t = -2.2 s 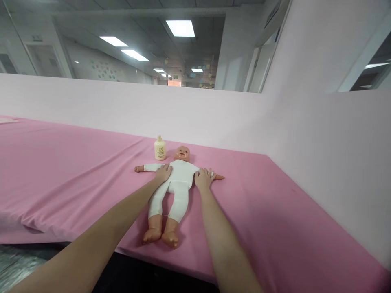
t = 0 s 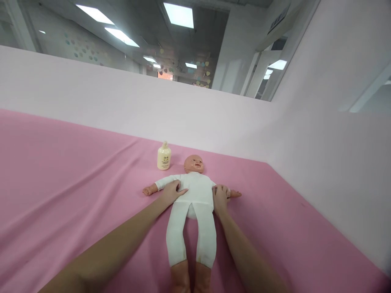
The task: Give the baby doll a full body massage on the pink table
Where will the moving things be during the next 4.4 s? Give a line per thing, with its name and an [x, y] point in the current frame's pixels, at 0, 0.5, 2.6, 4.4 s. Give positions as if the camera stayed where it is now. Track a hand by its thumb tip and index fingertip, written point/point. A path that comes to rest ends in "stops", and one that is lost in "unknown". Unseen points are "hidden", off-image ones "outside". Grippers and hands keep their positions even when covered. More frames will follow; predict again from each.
left hand: [186, 188]/[177, 189] [183, 186]/[174, 189] [169, 169]/[164, 163] [169, 176]/[163, 163]

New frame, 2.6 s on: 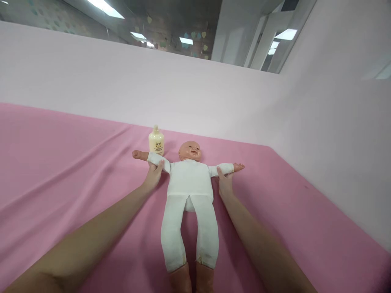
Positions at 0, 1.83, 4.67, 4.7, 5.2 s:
left hand: [163, 158]/[158, 152] [164, 166]/[156, 152] [168, 167]/[162, 159] [168, 167]/[163, 160] [169, 171]/[174, 160]

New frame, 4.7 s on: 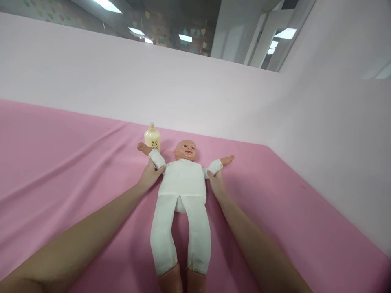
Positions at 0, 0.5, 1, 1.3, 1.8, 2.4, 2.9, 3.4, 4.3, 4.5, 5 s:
left hand: [164, 166]/[159, 158] [165, 170]/[171, 159] [163, 165]/[162, 156] [164, 172]/[172, 160] [162, 163]/[159, 155] [164, 171]/[172, 164] [161, 162]/[159, 156] [161, 162]/[161, 153] [163, 162]/[146, 147] [164, 169]/[168, 155] [163, 164]/[161, 155]

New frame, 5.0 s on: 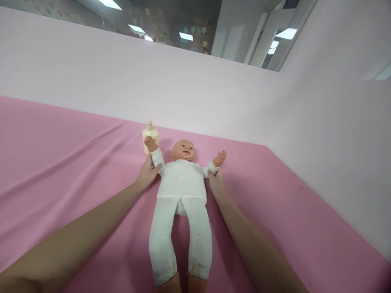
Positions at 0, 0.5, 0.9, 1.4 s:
left hand: [162, 163]/[160, 154] [162, 167]/[168, 159] [163, 167]/[169, 157] [160, 162]/[158, 155]

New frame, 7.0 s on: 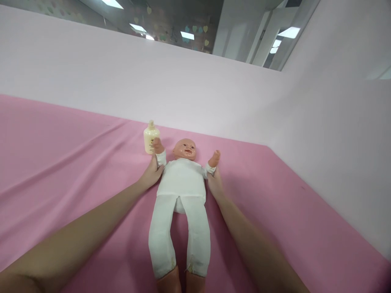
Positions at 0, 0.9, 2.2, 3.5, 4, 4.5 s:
left hand: [165, 163]/[157, 147] [164, 171]/[173, 157] [165, 164]/[165, 157] [163, 169]/[173, 159] [162, 160]/[160, 156] [163, 162]/[159, 154]
right hand: [206, 170]/[209, 159] [204, 175]/[197, 164] [207, 169]/[210, 159] [202, 174]/[198, 166] [206, 170]/[205, 164] [207, 171]/[211, 160]

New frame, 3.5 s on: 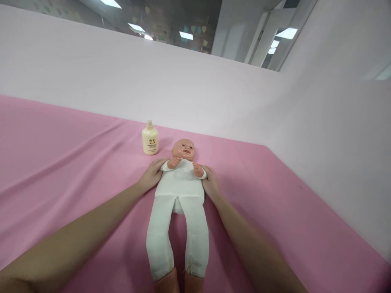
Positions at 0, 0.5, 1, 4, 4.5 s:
left hand: [162, 169]/[171, 159] [161, 160]/[159, 156] [162, 162]/[158, 154] [165, 166]/[157, 155] [163, 171]/[174, 161]
right hand: [201, 174]/[197, 166] [205, 170]/[204, 164] [206, 171]/[210, 160] [210, 167]/[232, 157] [204, 173]/[197, 165]

